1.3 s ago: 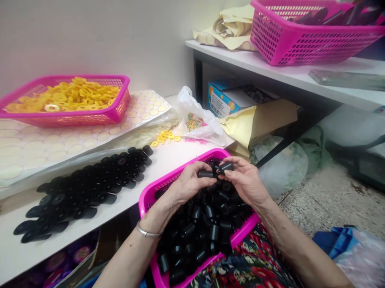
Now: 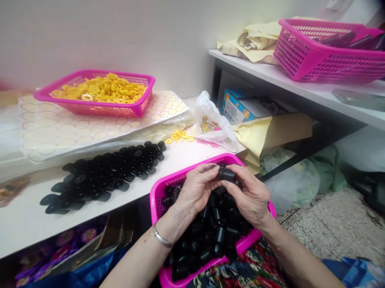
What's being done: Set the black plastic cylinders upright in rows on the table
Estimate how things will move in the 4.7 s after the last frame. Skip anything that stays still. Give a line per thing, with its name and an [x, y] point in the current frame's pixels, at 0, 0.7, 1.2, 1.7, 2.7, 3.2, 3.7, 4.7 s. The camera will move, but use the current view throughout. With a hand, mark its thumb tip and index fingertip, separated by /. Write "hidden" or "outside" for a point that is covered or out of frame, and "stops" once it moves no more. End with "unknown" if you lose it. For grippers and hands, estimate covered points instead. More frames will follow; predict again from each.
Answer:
pink basket of black cylinders: [208, 218] [208, 218] [208, 218] [208, 218] [208, 218] [208, 218] [208, 218] [201, 224]
black plastic cylinder: [227, 174] [131, 185] hidden hidden hidden hidden hidden hidden
left hand: [222, 170]/[218, 167] [129, 185]/[126, 184] unknown
right hand: [226, 183]/[228, 167] [216, 196]/[212, 169] [239, 178]/[235, 168] [244, 178]/[242, 173] [240, 168]/[233, 160] [236, 219]/[240, 186] [244, 180]/[243, 171] [265, 208]/[261, 195]

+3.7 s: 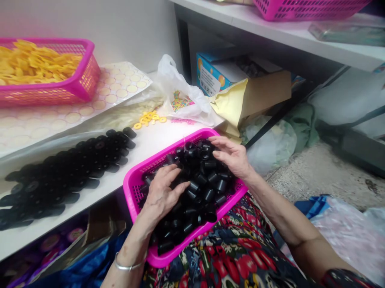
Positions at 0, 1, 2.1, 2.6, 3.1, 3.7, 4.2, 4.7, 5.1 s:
pink basket of black cylinders: [183, 194] [175, 205] [171, 207] [180, 200] stops
black plastic cylinder: hidden hidden hidden hidden hidden [232, 190] [221, 175] [216, 164] [210, 165]
black plastic insert: hidden hidden hidden hidden hidden hidden [193, 181] [200, 174] [200, 172]
right hand: [214, 154]/[212, 145] [238, 177]/[234, 165] [234, 175]/[232, 170] [234, 179]/[236, 174] [226, 201]/[227, 197] [231, 192]/[229, 189] [219, 189]/[221, 169] [215, 171]/[218, 154] [210, 172]/[215, 154]

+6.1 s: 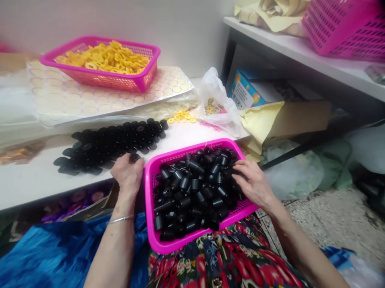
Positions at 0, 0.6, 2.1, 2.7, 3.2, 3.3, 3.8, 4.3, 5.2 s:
black plastic cylinder: hidden [236, 167] [255, 171] [245, 170] [224, 168] [216, 166] [116, 165] [138, 154] [138, 154]
left hand: [142, 158]/[137, 159] [202, 167]/[202, 168] [243, 178]/[244, 166] [249, 174]/[246, 168] [233, 171]/[227, 157] [227, 169]/[220, 158] [123, 164]/[114, 164] [144, 159]/[138, 159] [215, 180]/[219, 183]
right hand: [236, 175]/[231, 171] [238, 170]/[238, 161] [257, 178]/[260, 165] [247, 179]/[251, 165] [227, 179]/[229, 164] [222, 182]/[221, 162] [244, 178]/[244, 171] [231, 175]/[230, 174] [256, 186]/[254, 176]

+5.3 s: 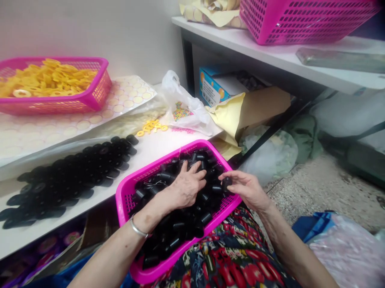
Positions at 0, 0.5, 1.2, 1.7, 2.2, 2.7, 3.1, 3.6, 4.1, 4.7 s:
black plastic cylinder: [227, 183] [222, 185] [210, 188] [192, 187] [75, 204] [85, 194] hidden hidden hidden hidden
black plastic cylinder: hidden hidden hidden hidden hidden hidden [202, 171] [198, 172] [197, 173] [215, 168]
long black plastic piece: hidden hidden hidden hidden hidden hidden hidden [167, 176] [178, 178] [169, 180]
left hand: [195, 191]/[204, 187] [203, 191]/[202, 178] [205, 196]/[203, 184] [205, 192]/[204, 177] [99, 194]/[88, 193] unknown
right hand: [227, 189]/[224, 176] [220, 193]/[214, 179] [212, 192]/[205, 180] [204, 209]/[202, 159] [216, 172]/[216, 169] [196, 180]/[188, 180] [200, 181]/[199, 168] [200, 170]/[197, 165] [195, 185]/[190, 170] [212, 176]/[210, 161]

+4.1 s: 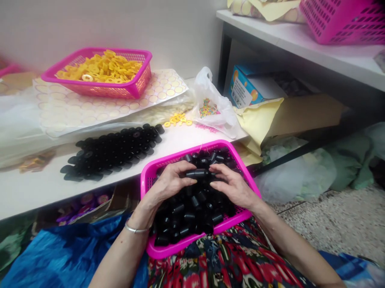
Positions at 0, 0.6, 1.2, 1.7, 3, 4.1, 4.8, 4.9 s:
black plastic cylinder: [215, 174] [236, 173] [250, 175] [239, 173] [209, 185] hidden [88, 181] [88, 181]
long black plastic piece: [196, 174] [187, 173] hidden hidden hidden hidden hidden hidden
black plastic insert: hidden hidden hidden [205, 169] [202, 183] hidden hidden hidden
black plastic cylinder: hidden hidden hidden hidden hidden [214, 179] [206, 183] [213, 178]
left hand: [196, 182]/[198, 173] [189, 180]/[195, 170] [204, 174]/[201, 167] [208, 177]/[201, 164] [211, 190]/[213, 178] unknown
right hand: [212, 184]/[209, 168] [230, 180]/[232, 165] [241, 183]/[244, 168] [233, 180]/[235, 165] [213, 188]/[210, 174] [212, 179]/[211, 177] [209, 186]/[206, 185] [217, 179]/[214, 177]

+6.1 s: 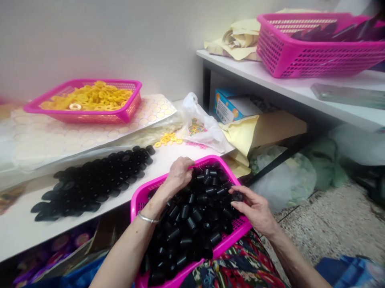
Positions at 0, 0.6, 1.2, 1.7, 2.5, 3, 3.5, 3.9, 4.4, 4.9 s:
black plastic cylinder: [238, 197] [242, 198] [243, 195] [246, 190] [251, 191] [232, 200] [226, 197] [217, 197] [103, 206] [105, 200]
black plastic insert: hidden hidden hidden [223, 181] [220, 186] [209, 192] [210, 194] hidden hidden hidden
left hand: [191, 168]/[196, 169] [209, 176]/[214, 179] [229, 183]/[228, 178] [232, 194]/[232, 180] [220, 193]/[224, 188] [213, 202]/[217, 192] [214, 205]/[215, 196] [217, 204]/[225, 198] [112, 200]/[105, 201] [118, 197]/[113, 202]
right hand: [233, 201]/[232, 188] [236, 204]/[238, 192] [238, 200]/[239, 188] [241, 195]/[239, 182] [246, 195]/[244, 185] [229, 206]/[226, 195] [225, 204]/[219, 191] [211, 218]/[219, 171] [227, 191]/[227, 183] [210, 194]/[208, 189]

